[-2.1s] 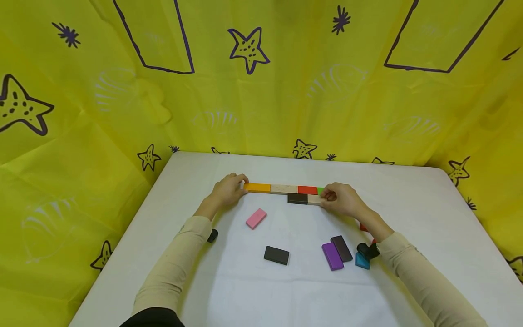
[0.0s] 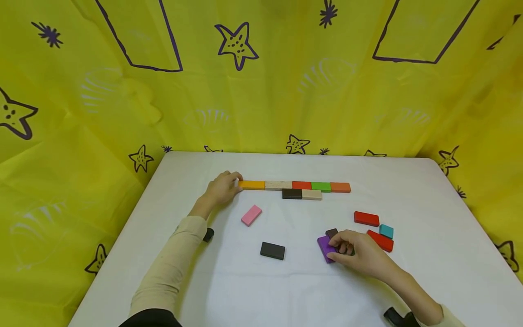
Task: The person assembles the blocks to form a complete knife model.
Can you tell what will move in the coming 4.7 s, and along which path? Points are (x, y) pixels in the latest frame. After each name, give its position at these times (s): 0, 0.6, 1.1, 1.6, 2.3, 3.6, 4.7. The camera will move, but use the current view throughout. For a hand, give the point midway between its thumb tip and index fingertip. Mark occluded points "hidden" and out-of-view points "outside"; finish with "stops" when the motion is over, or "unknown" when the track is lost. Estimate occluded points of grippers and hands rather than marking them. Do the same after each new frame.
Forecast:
purple block: (327, 250) (325, 249) (324, 249) (323, 247) (313, 227) (299, 209) (292, 203)
right hand: (334, 254) (327, 255) (330, 255) (332, 251) (322, 232) (307, 212) (301, 207)

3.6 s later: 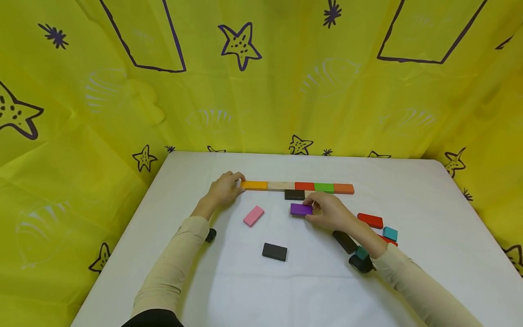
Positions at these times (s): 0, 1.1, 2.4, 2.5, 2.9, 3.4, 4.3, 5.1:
black block: (275, 252) (275, 252) (275, 252) (275, 252) (275, 252) (275, 252) (275, 253) (286, 242)
right hand: (310, 213) (303, 208) (304, 208) (302, 209) (294, 224) (285, 248) (283, 257) (296, 245)

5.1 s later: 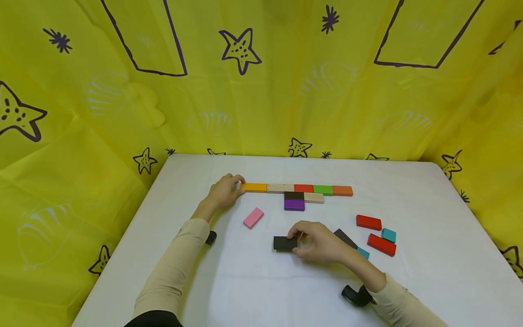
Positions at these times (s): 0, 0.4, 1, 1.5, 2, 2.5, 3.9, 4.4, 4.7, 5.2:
black block: (285, 243) (294, 231) (306, 217) (313, 211) (315, 209) stops
right hand: (295, 246) (305, 234) (317, 221) (324, 215) (326, 212) (325, 210) (311, 212) (286, 220) (274, 218) (262, 215)

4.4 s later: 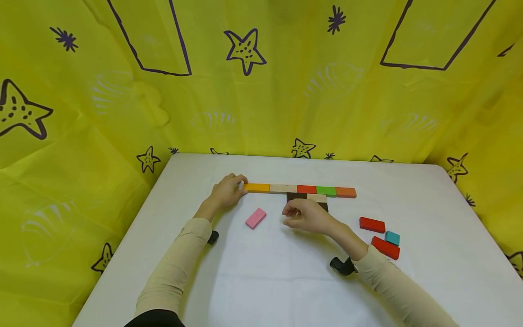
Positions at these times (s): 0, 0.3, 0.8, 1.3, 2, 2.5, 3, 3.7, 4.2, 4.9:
pink block: (256, 218) (256, 218) (256, 218) (255, 218) (258, 225) (267, 223) (282, 223) (297, 221) (298, 218) (298, 216)
right hand: (289, 221) (277, 219) (264, 216) (263, 218) (269, 226) (279, 226) (294, 228) (308, 224) (309, 222) (309, 220)

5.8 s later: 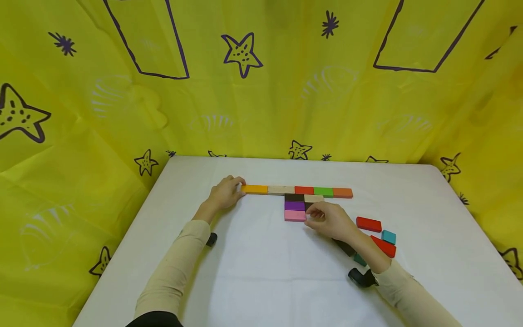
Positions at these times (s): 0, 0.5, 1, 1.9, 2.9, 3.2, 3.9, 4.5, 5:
dark brown block: (345, 247) (345, 247) (345, 247) (344, 240) (328, 225) (323, 222) (318, 219) stops
right hand: (310, 220) (325, 225) (342, 237) (354, 248) (339, 230) (334, 227) (330, 223) stops

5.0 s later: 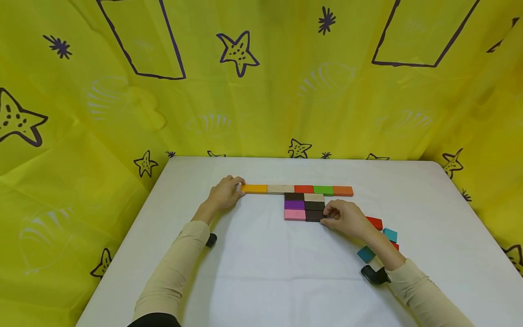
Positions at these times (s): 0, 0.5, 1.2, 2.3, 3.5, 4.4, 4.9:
red rectangular block: (374, 223) (374, 223) (374, 223) (370, 222) (351, 212) (338, 206) (335, 203)
right hand: (328, 220) (331, 220) (361, 220) (381, 227) (363, 216) (349, 209) (348, 207)

